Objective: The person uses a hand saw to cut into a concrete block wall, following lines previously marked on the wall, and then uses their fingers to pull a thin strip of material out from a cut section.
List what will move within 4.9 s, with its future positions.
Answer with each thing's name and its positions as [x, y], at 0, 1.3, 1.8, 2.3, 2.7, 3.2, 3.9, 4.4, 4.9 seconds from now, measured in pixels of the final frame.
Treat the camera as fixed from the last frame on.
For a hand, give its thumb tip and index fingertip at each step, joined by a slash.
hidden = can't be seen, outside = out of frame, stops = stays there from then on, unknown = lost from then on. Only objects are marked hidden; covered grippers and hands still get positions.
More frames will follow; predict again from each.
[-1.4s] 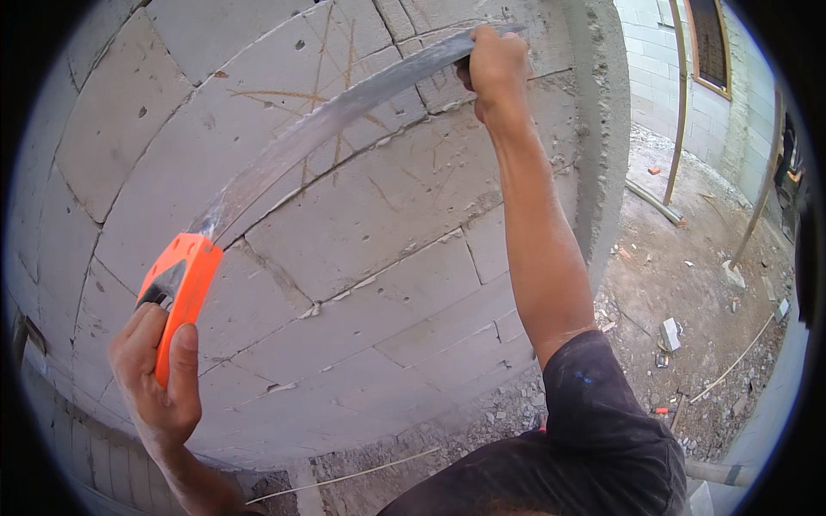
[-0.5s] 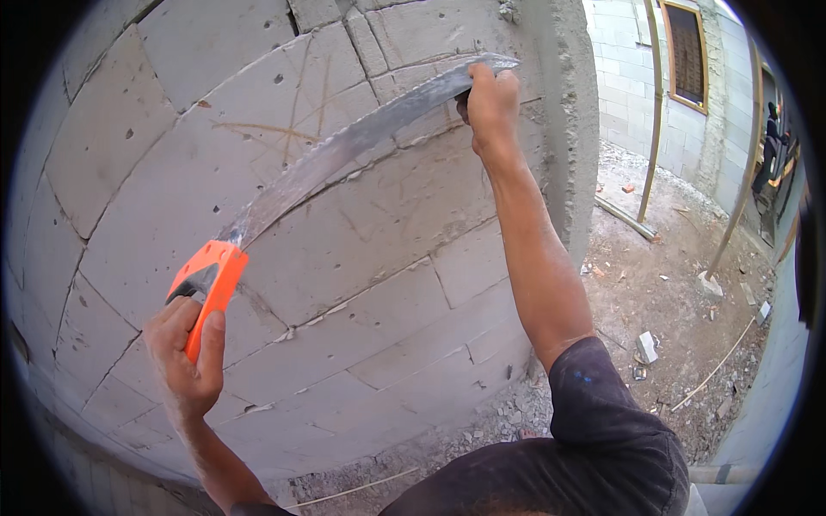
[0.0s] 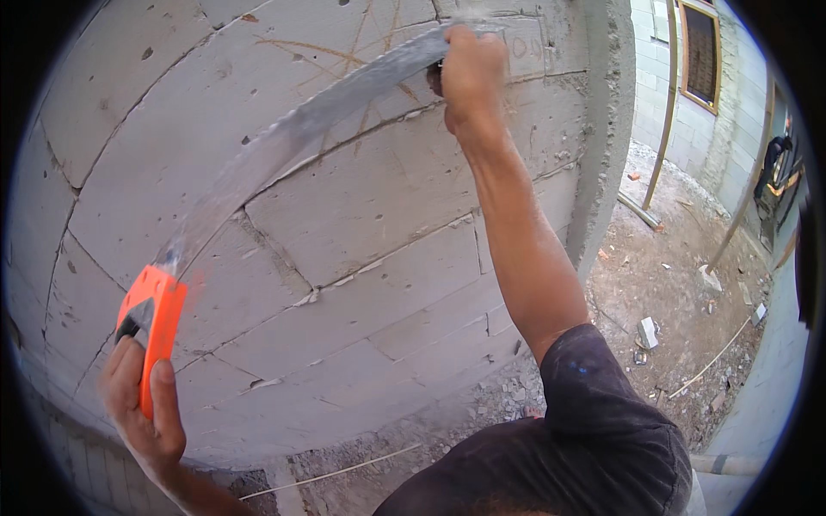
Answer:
hand saw with orange handle: [252, 168] [247, 187] [273, 158] [352, 97] [227, 166] [406, 88] [212, 189] [392, 84] [220, 182]
left hand: [161, 360]/[154, 382] [164, 401]/[158, 400] [157, 380]/[153, 392] [207, 290]/[185, 322] [122, 396]/[106, 373] [242, 268]/[221, 293] [118, 415]/[114, 406] [230, 255]/[198, 296] [125, 401]/[124, 402]
right hand: [448, 31]/[450, 40] [416, 51]/[411, 65] [441, 52]/[444, 68] [509, 31]/[507, 39] [397, 51]/[389, 69] [534, 33]/[536, 40] [371, 63]/[372, 81] [523, 33]/[525, 42] [379, 55]/[379, 71]

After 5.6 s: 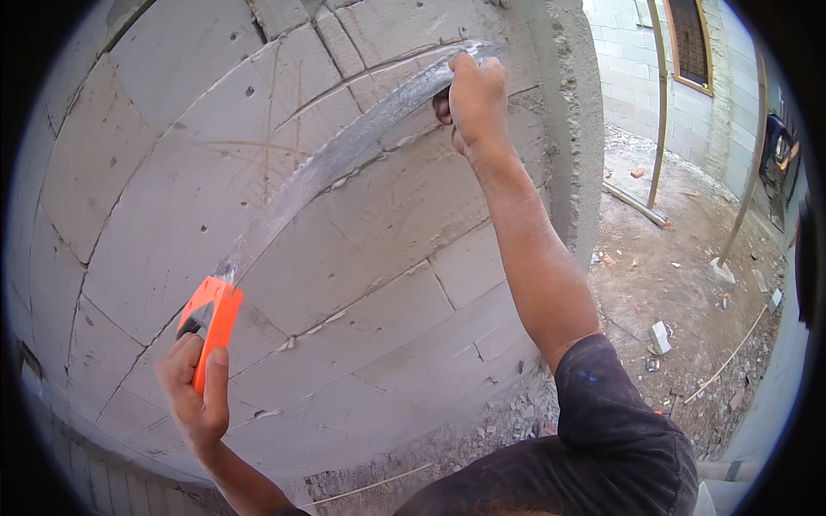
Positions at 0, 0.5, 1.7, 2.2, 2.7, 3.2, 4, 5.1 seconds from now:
hand saw with orange handle: [297, 191] [177, 289] [179, 309] [295, 189] [195, 286] [185, 277] [170, 301] [374, 292]
left hand: [211, 353]/[196, 380] [144, 451]/[145, 451] [145, 480]/[145, 479] [214, 370]/[199, 403] [159, 469]/[164, 490] [141, 471]/[136, 450] [135, 488]/[130, 465] [477, 390]/[475, 398]
right hand: [446, 59]/[448, 67] [274, 147]/[281, 161] [274, 157]/[283, 167] [452, 55]/[448, 66] [282, 133]/[289, 148] [267, 155]/[274, 173] [368, 432]/[372, 418] [482, 399]/[486, 375]

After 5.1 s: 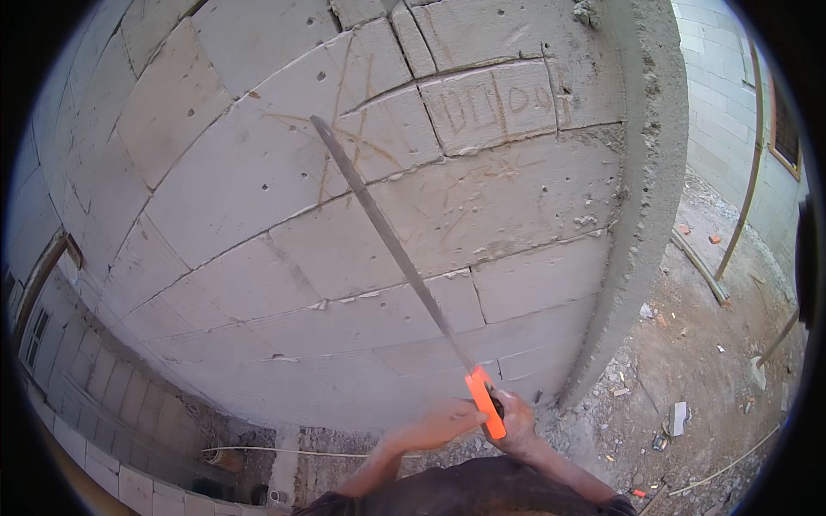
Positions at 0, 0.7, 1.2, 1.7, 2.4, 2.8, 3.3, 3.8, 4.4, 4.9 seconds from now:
hand saw with orange handle: [416, 281] [432, 260] [431, 261] [455, 308] [435, 259] [447, 296] [449, 274] [458, 285] [447, 281] [449, 296]
left hand: [473, 406]/[469, 412] [391, 150]/[394, 170] [400, 143]/[399, 157] [425, 210]/[425, 219] [403, 130]/[402, 145] [422, 185]/[425, 198] [407, 141]/[407, 156] [416, 153]/[420, 163] [402, 138]/[399, 151] [418, 169]/[420, 182]
right hand: [478, 415]/[491, 395] [458, 412]/[461, 390] [461, 417]/[459, 389] [478, 437]/[477, 427] [465, 405]/[471, 404] [473, 433]/[474, 428] [471, 417]/[474, 408] [480, 438]/[482, 429] [475, 429]/[478, 418] [476, 448]/[481, 442]

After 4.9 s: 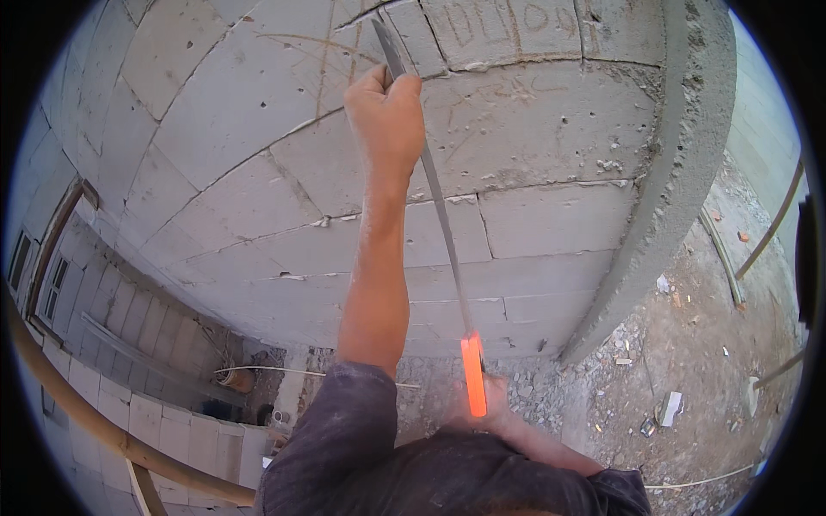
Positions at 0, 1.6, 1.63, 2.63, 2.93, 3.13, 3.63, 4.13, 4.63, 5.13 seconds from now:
hand saw with orange handle: [443, 217] [444, 198] [439, 192] [447, 203] [444, 191] [445, 186] [466, 231] [435, 183] [463, 227] [456, 179]
left hand: [413, 81]/[416, 94] [399, 63]/[407, 72] [397, 54]/[405, 63] [396, 43]/[397, 59] [402, 45]/[403, 60] [400, 57]/[385, 83] [435, 131]/[439, 142] [395, 57]/[382, 81] [428, 121]/[421, 143] [413, 63]/[401, 88]
right hand: [459, 385]/[465, 380] [462, 362]/[468, 355] [459, 358]/[466, 351] [464, 361]/[469, 363] [453, 352]/[461, 349] [460, 356]/[465, 334] [477, 387]/[479, 386] [460, 343]/[460, 334] [482, 373]/[484, 368] [475, 345]/[479, 346]

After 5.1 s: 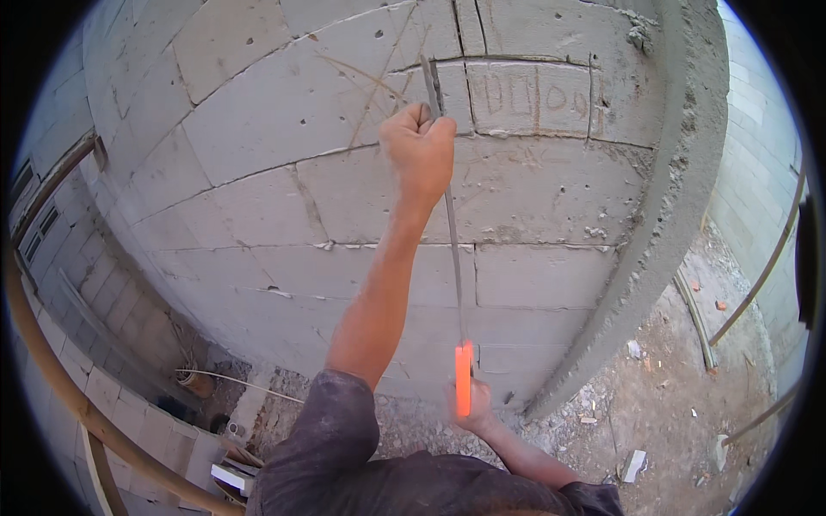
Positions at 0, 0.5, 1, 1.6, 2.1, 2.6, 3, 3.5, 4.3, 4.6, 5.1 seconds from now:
hand saw with orange handle: [453, 235] [458, 293] [444, 243] [472, 320] [482, 398] [495, 371] [570, 270] [602, 243] [713, 293] [646, 238] [694, 244]
left hand: [438, 125]/[424, 145] [448, 181]/[448, 195] [428, 113]/[430, 124] [457, 219]/[452, 235] [463, 336]/[464, 336] [454, 294]/[455, 278] [453, 171]/[453, 169] [469, 169]/[468, 170] [599, 191]/[599, 194] [471, 161]/[467, 162] [556, 169]/[552, 169]
right hand: [446, 391]/[450, 392] [446, 431]/[450, 429] [437, 389]/[443, 390] [460, 449]/[463, 442] [487, 490]/[495, 486] [504, 481]/[516, 486] [644, 414]/[655, 419] [710, 381]/[718, 386] [758, 410]/[765, 411] [731, 339]/[740, 337] [768, 360]/[777, 359]

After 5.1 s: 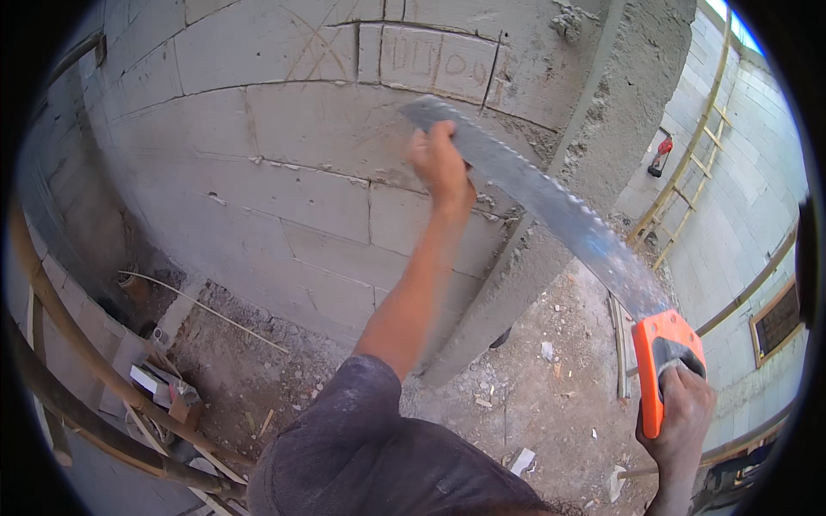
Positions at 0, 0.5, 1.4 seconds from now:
hand saw with orange handle: [568, 222] [568, 372] outside
left hand: [449, 125]/[446, 124] [595, 289]/[602, 275] [418, 447]/[412, 440]
right hand: [653, 392]/[665, 396] [517, 501]/[523, 510] outside

